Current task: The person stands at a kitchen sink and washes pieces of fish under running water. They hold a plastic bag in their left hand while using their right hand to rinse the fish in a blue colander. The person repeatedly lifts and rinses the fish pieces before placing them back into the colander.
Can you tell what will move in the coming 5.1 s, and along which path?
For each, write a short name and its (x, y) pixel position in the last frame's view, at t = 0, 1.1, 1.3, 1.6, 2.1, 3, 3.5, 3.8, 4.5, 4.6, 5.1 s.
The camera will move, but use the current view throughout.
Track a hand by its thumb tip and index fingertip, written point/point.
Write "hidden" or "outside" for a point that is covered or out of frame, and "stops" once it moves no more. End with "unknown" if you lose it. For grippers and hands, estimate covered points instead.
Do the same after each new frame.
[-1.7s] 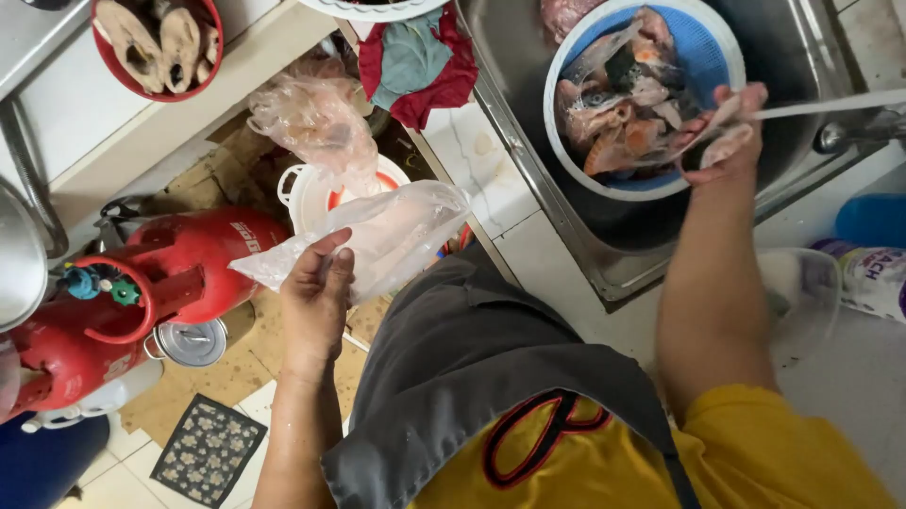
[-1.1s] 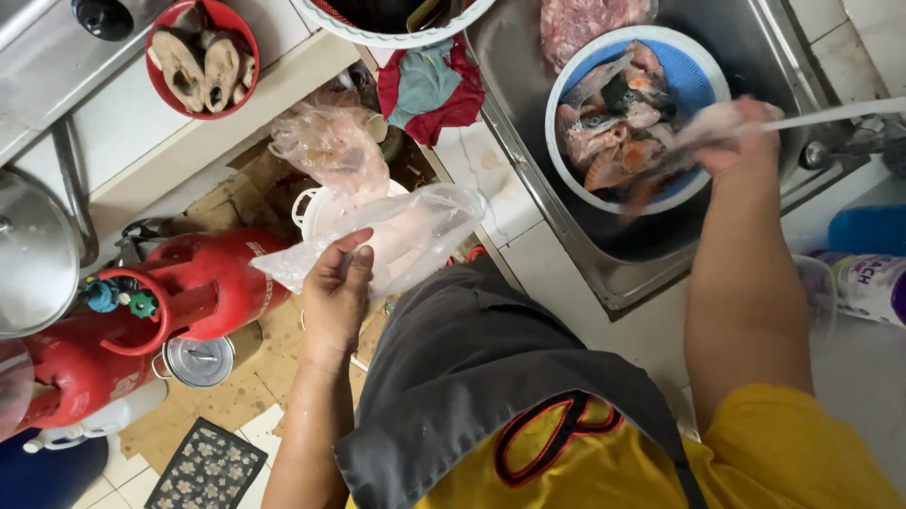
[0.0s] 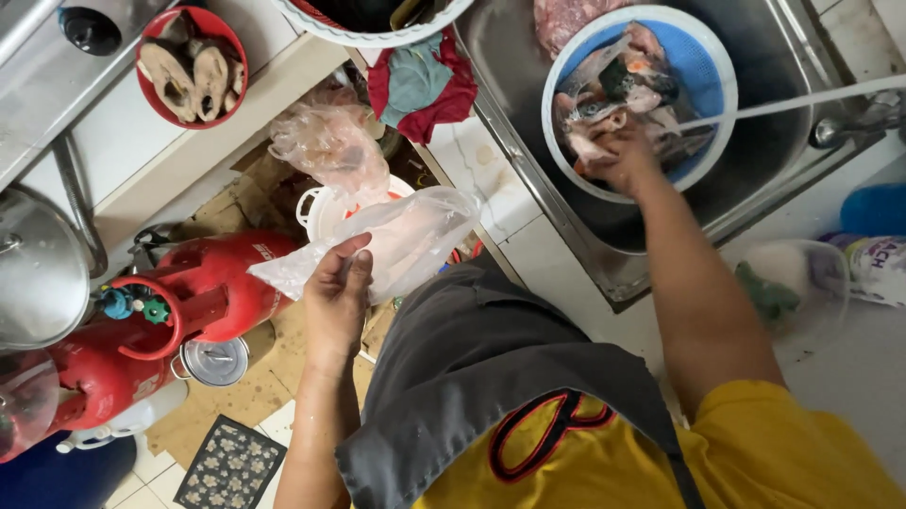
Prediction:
clear plastic bag: (385, 240) (336, 226) (346, 207) (415, 202) (438, 164) (431, 179) (384, 202) (368, 248) (361, 231) (361, 235) (349, 237)
pale pink and orange fish pieces: (602, 146) (743, 78) (770, 45) (711, 86) (595, 121) (451, 197) (377, 206) (331, 252) (342, 250) (343, 252) (329, 260)
left hand: (364, 255)/(365, 240) (377, 241)/(385, 223) (390, 228)/(401, 207) (425, 214)/(413, 152) (465, 183)/(466, 95) (374, 145)/(395, 152) (294, 164)/(309, 162) (264, 218)/(281, 223) (270, 240)/(289, 242) (274, 242)/(291, 245) (272, 252)/(285, 253)
right hand: (583, 171)/(594, 150) (709, 83)/(761, 73) (750, 30)/(762, 23) (680, 78)/(704, 81) (597, 150)/(535, 121) (476, 217)/(451, 195) (466, 244)/(422, 191) (628, 84)/(641, 58) (622, 112)/(624, 107) (628, 98)/(635, 94) (562, 128)/(591, 88)

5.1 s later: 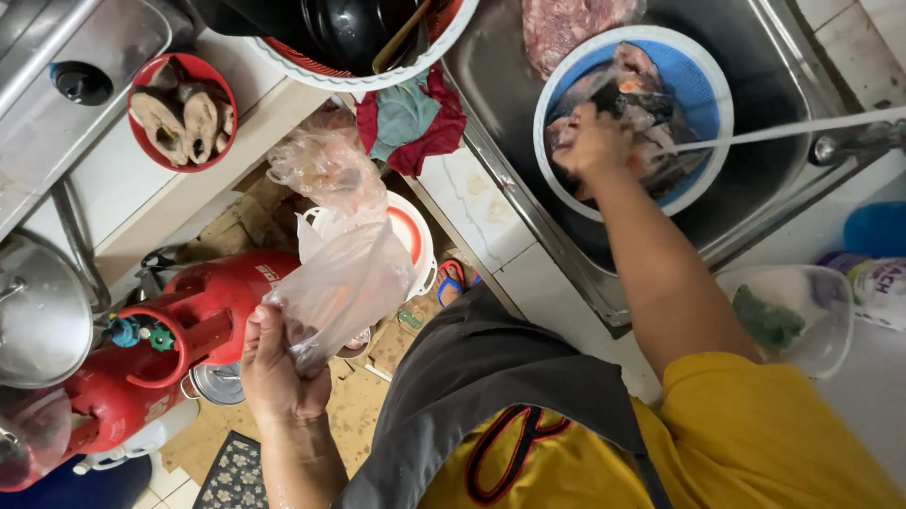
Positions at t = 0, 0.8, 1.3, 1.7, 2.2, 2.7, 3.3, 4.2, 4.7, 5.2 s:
clear plastic bag: (340, 286) (342, 281) (344, 287) (348, 290) (367, 303) (435, 307) (473, 244) (285, 319) (291, 311) (314, 320)
red and teal cloth: (409, 119) (409, 119) (409, 119) (409, 119) (409, 119) (409, 119) (409, 119) (405, 138) (551, 226) (410, 108)
pale pink and orange fish pieces: (320, 311) (317, 313) (323, 305) (326, 308) (344, 321) (415, 319) (460, 259) hidden hidden hidden
small pink fish piece: (569, 134) (692, 116) (722, 138) (728, 132) (773, 105) (754, 127) (548, 204) (290, 343) (301, 321) (312, 337)
left hand: (262, 307)/(275, 308) (264, 301)/(274, 300) (268, 294)/(279, 301) (265, 296)/(282, 298) (295, 295)/(304, 302) (377, 280)/(377, 266) (433, 208)/(443, 190) (235, 336)/(243, 320) (227, 323)/(241, 308) (269, 334)/(277, 323)
right hand: (556, 154)/(584, 112) (729, 104)/(703, 110) (767, 101)/(756, 98) (750, 109)/(734, 118) (768, 85)/(784, 81) (757, 135)/(778, 84) (562, 249)/(535, 180) (411, 169)/(400, 138) (571, 221)/(573, 198) (412, 136)/(396, 107)

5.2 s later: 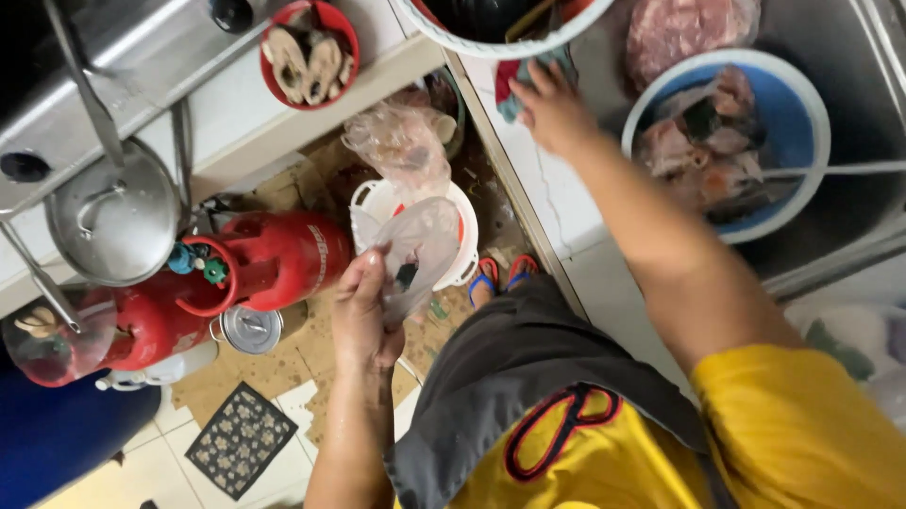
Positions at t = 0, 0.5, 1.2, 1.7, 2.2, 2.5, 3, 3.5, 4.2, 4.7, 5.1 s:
clear plastic bag: (416, 254) (581, 171) (606, 180) (606, 187) (603, 186) (609, 188) (615, 198) (617, 215) (633, 212) (631, 184) (617, 161)
small pink fish piece: (408, 271) (578, 170) (606, 173) (605, 180) (604, 178) (607, 179) (608, 190) (607, 210) (605, 212) (613, 195) hidden
dark-skinned fish piece: hidden hidden (690, 195) (681, 188) (813, 148) (806, 175) (851, 167) (885, 143) (853, 141) (651, 172) (598, 170)
left hand: (376, 257)/(382, 249) (507, 174)/(515, 163) (547, 157)/(554, 153) (538, 162)/(547, 159) (537, 168)/(544, 165) (544, 166)/(552, 162) (560, 174)/(570, 169) (573, 185)/(578, 179) (599, 169)/(598, 154) (609, 142)/(607, 137) (570, 126)/(572, 123)
right hand: (521, 111)/(511, 81) (758, 151)/(765, 139) (693, 195)/(711, 186) (659, 195)/(682, 160) (859, 128)/(830, 120) (808, 146)/(809, 150) (874, 136)/(863, 134) (850, 168)/(896, 121) (854, 150)/(870, 108) (626, 209)/(634, 136) (658, 173)/(671, 137)

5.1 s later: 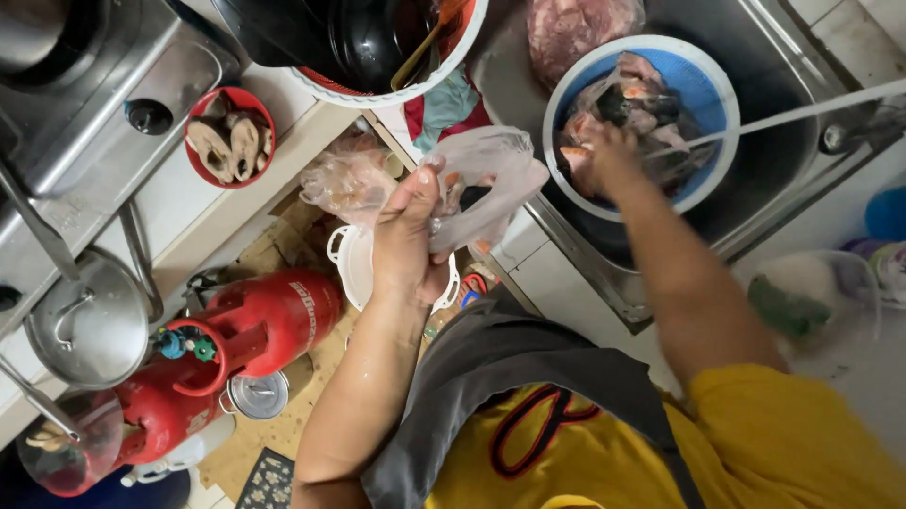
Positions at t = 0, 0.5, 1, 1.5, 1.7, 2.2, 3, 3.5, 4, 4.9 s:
clear plastic bag: (484, 184) (485, 186) (495, 188) (489, 195) (487, 190) (489, 186) (490, 190) (496, 178) (483, 212) (499, 169)
large white and orange fish piece: (583, 156) (621, 168) (700, 119) (733, 127) (729, 135) (743, 118) (727, 108) (687, 81) (521, 227) (485, 179)
left hand: (428, 165)/(439, 158) (428, 179)/(437, 174) (445, 179)/(459, 171) (447, 179)/(460, 174) (439, 176)/(452, 172) (444, 169)/(456, 168) (448, 178)/(465, 173) (454, 161)/(470, 154) (455, 169)/(467, 168) (436, 164)/(453, 156)
right hand: (583, 168)/(586, 132) (604, 149)/(624, 159) (696, 101)/(701, 100) (732, 139)/(748, 139) (754, 117)/(747, 122) (767, 111)/(751, 108) (731, 93)/(742, 94) (688, 83)/(699, 79) (509, 225)/(478, 201) (676, 57)/(674, 50)

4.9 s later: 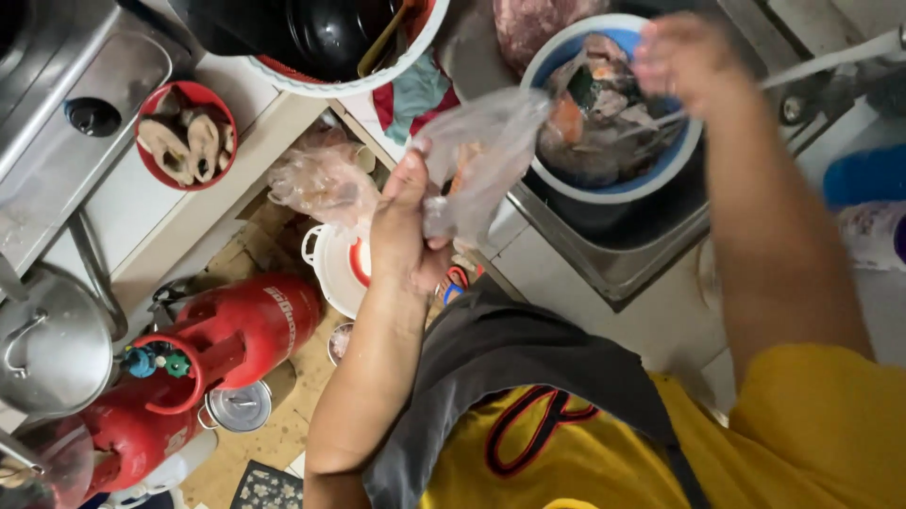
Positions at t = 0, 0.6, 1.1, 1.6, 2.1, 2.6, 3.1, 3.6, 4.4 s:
thin pale pink fish piece: hidden hidden hidden hidden (604, 101) (632, 116) (615, 103) (660, 96) (668, 82)
left hand: (413, 156)/(429, 147) (434, 147)/(448, 144) (432, 135)/(444, 135) (437, 141)/(448, 141) (437, 142)/(448, 142) (436, 152)/(449, 152) (437, 146)/(447, 145) (434, 149)/(451, 150) (448, 157)/(457, 155)
right hand: (646, 37)/(643, 29) (571, 111)/(602, 62) (587, 95)/(597, 100) (568, 93)/(599, 73) (599, 105)/(612, 84) (631, 128)/(638, 86) (600, 108)/(620, 78) (656, 75)/(651, 71) (664, 56)/(667, 57)

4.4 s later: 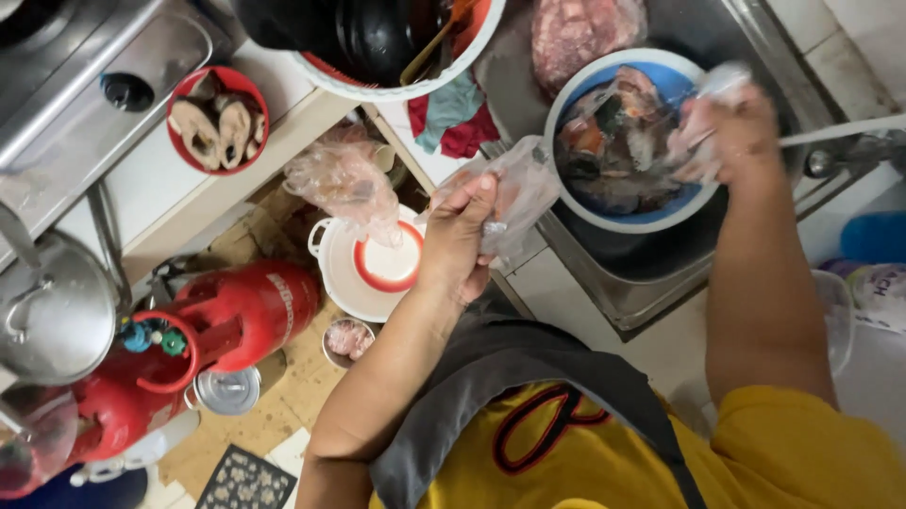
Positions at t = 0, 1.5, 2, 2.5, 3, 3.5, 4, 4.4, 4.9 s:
clear plastic bag: (510, 195) (506, 227) (515, 207) (529, 194) (533, 184) (531, 197) (517, 221) (517, 218) (516, 235)
thin pale pink fish piece: (705, 124) (506, 226) (513, 204) (524, 187) (530, 177) (528, 189) hidden hidden hidden
pink fish piece with dark skin: hidden hidden hidden hidden (629, 143) (684, 134) (757, 117) (688, 124) (628, 223)
left hand: (489, 179)/(497, 177) (485, 195)/(488, 192) (474, 182)/(486, 173) (496, 167)/(502, 165) (489, 175)/(493, 175) (494, 178)/(500, 180) (494, 196)/(504, 194) (501, 198)/(509, 187) (510, 208)/(518, 200)
right hand: (704, 99)/(706, 99) (531, 198)/(530, 196) (609, 135)/(619, 109) (677, 128)/(684, 138) (615, 143)/(641, 117) (669, 104)/(668, 138) (752, 99)/(763, 97) (679, 123)/(687, 136) (609, 219)/(593, 210)

